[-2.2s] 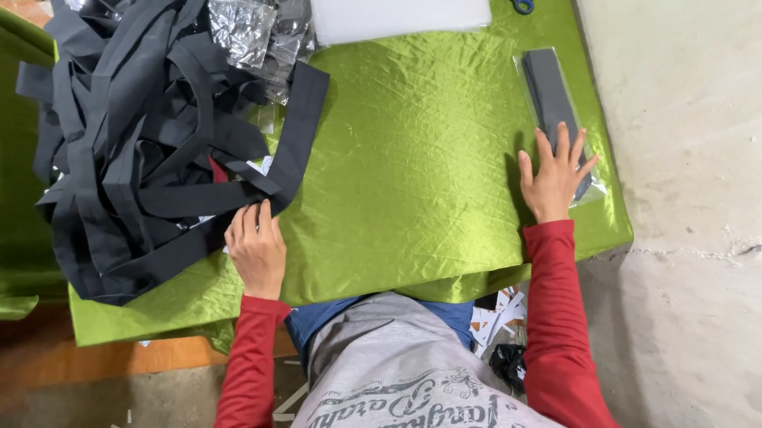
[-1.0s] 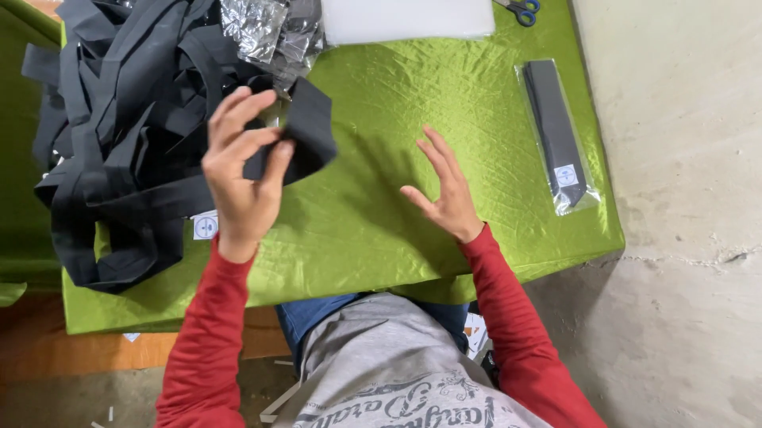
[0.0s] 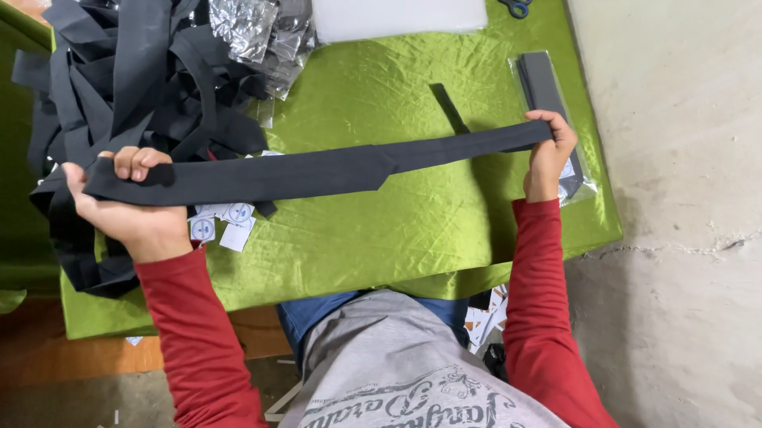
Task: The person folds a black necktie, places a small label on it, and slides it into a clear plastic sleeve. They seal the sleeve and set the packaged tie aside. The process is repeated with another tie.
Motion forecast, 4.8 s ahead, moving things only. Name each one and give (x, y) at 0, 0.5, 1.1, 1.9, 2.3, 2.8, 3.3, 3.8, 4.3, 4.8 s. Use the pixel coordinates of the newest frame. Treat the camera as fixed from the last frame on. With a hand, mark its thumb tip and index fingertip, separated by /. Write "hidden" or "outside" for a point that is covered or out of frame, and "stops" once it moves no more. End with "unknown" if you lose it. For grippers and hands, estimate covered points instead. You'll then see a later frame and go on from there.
black necktie: (304, 174) (361, 200) (381, 187) (355, 187) (323, 204) (305, 204) (308, 216) (309, 216) (341, 191) (351, 186)
left hand: (69, 165)/(107, 168) (380, 200)/(367, 204) (390, 208)/(369, 159) (207, 223)/(177, 193) (177, 238)/(171, 215) (126, 260)/(126, 236) (155, 253)/(152, 235) (169, 253)/(160, 235) (190, 255)/(175, 233) (275, 246)/(292, 214)
right hand: (536, 135)/(528, 116) (357, 243)/(341, 181) (413, 180)/(423, 192) (521, 150)/(512, 112) (485, 149)/(481, 129) (491, 115)/(493, 129) (440, 172)/(450, 154) (443, 167)/(458, 144) (495, 129)/(504, 116) (441, 146)/(441, 129)

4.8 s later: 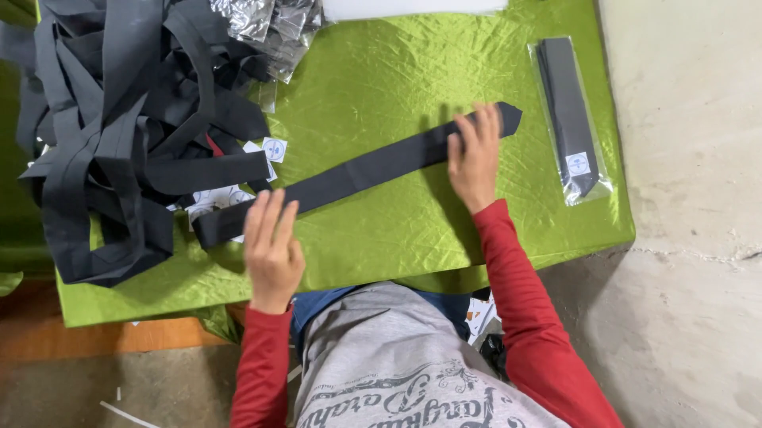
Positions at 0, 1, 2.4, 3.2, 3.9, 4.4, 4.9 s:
black necktie: (357, 174) (367, 169) (350, 191) (349, 197) (353, 195) (345, 194) (346, 192)
left hand: (277, 234)/(295, 201) (360, 208)/(357, 179) (194, 265)/(205, 270) (193, 265)/(191, 257) (217, 262)/(187, 249) (206, 268)/(179, 257) (198, 268)/(173, 258)
right hand: (454, 133)/(455, 115) (479, 164)/(499, 136) (496, 140)/(487, 126) (503, 122)/(510, 131) (537, 111)/(540, 113) (535, 113)/(555, 101) (510, 116)/(524, 96)

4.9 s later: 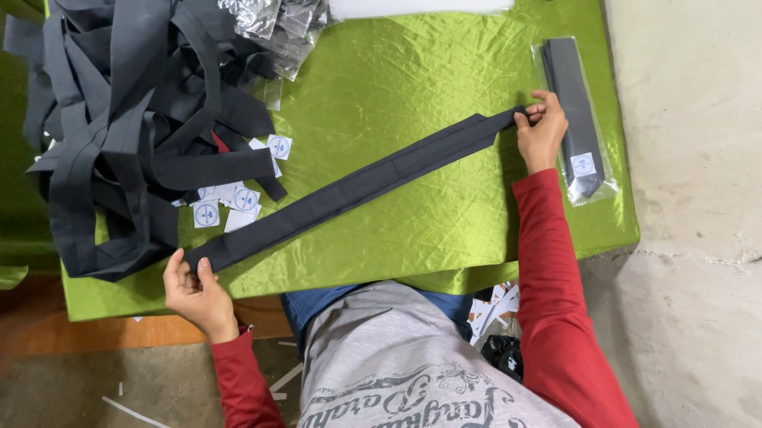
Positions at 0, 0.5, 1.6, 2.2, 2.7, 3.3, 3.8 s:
left hand: (202, 262)/(178, 252) (198, 260)/(184, 251) (419, 168)/(416, 141) (424, 173)/(421, 157) (424, 178)/(426, 151) (422, 181)/(424, 152) (415, 173)/(416, 145)
right hand: (516, 115)/(531, 94) (507, 108)/(542, 71) (485, 140)/(482, 131) (486, 136)/(480, 124) (474, 134)/(492, 105) (433, 164)/(433, 129) (456, 152)/(462, 121)

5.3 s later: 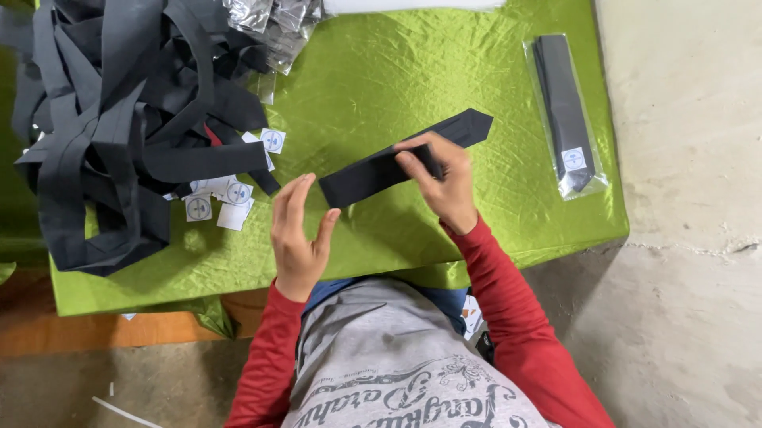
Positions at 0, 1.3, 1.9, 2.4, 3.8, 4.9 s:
black necktie: (393, 164) (412, 156) (414, 155) (417, 156) (419, 152) (420, 161)
left hand: (335, 210)/(309, 176) (381, 212)/(374, 177) (382, 210)/(381, 177) (387, 217)/(381, 181) (396, 223)/(386, 183) (383, 218)/(378, 197)
right hand: (396, 152)/(394, 147) (449, 162)/(454, 147) (471, 128)/(476, 120) (471, 131)/(475, 123) (398, 178)/(394, 149) (419, 180)/(429, 146)

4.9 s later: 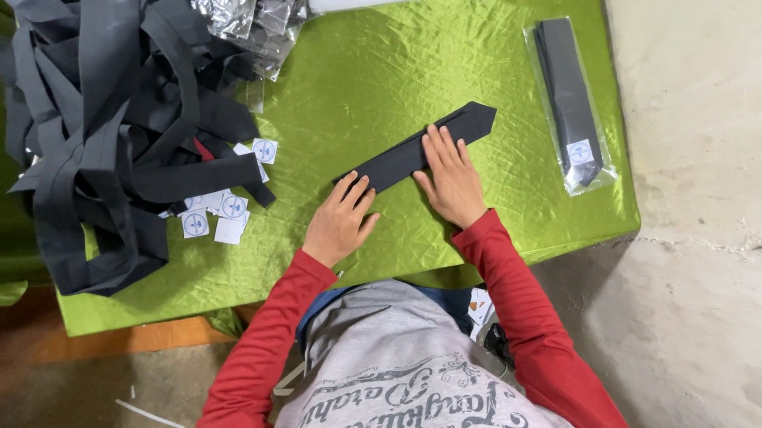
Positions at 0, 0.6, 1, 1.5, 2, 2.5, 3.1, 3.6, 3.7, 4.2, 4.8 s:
black necktie: (413, 153) (413, 151) (411, 147) (403, 164) (398, 169) (401, 173) (402, 170) (395, 172) (390, 175) stops
left hand: (378, 214)/(372, 193) (366, 199)/(371, 181) (346, 184)/(356, 174) (332, 198)/(331, 173) (368, 233)/(374, 203) (384, 244)/(384, 211) (384, 244)/(382, 211) (382, 194)/(357, 167) (385, 178)/(364, 158) (386, 173)/(374, 133) (388, 179)/(375, 141)
right hand: (414, 173)/(422, 137) (463, 160)/(441, 136) (467, 145)/(446, 130) (460, 136)/(454, 118) (424, 129)/(441, 74) (427, 155)/(434, 121) (465, 128)/(477, 104) (401, 165)/(416, 128) (398, 165)/(417, 127) (385, 142)/(385, 156) (413, 122)/(406, 135)

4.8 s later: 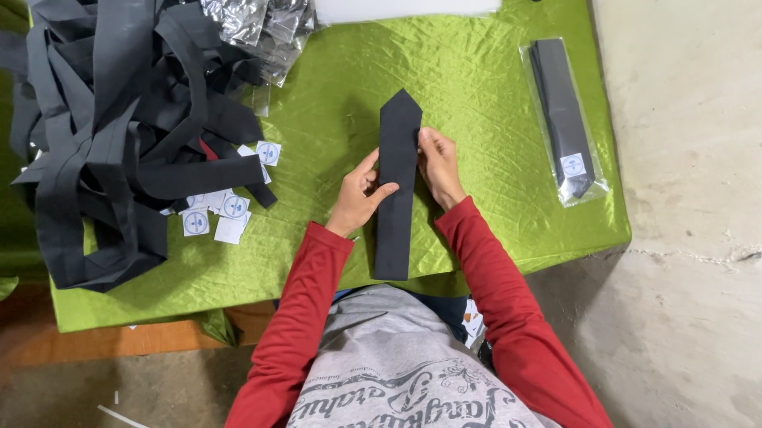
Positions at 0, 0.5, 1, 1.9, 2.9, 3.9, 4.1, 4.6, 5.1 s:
left hand: (396, 185)/(384, 147) (394, 188)/(384, 155) (396, 184)/(393, 167) (398, 189)/(397, 180) (399, 191)/(398, 161) (409, 198)/(395, 170) (417, 243)/(412, 232) (384, 207)/(363, 178) (408, 255)/(402, 242)
right hand: (422, 131)/(414, 143) (405, 144)/(402, 145) (390, 163)/(397, 169) (382, 159)/(393, 156) (391, 156)/(397, 146) (409, 127)/(402, 135) (413, 125)/(407, 133) (403, 131)/(399, 126) (412, 125)/(411, 120)

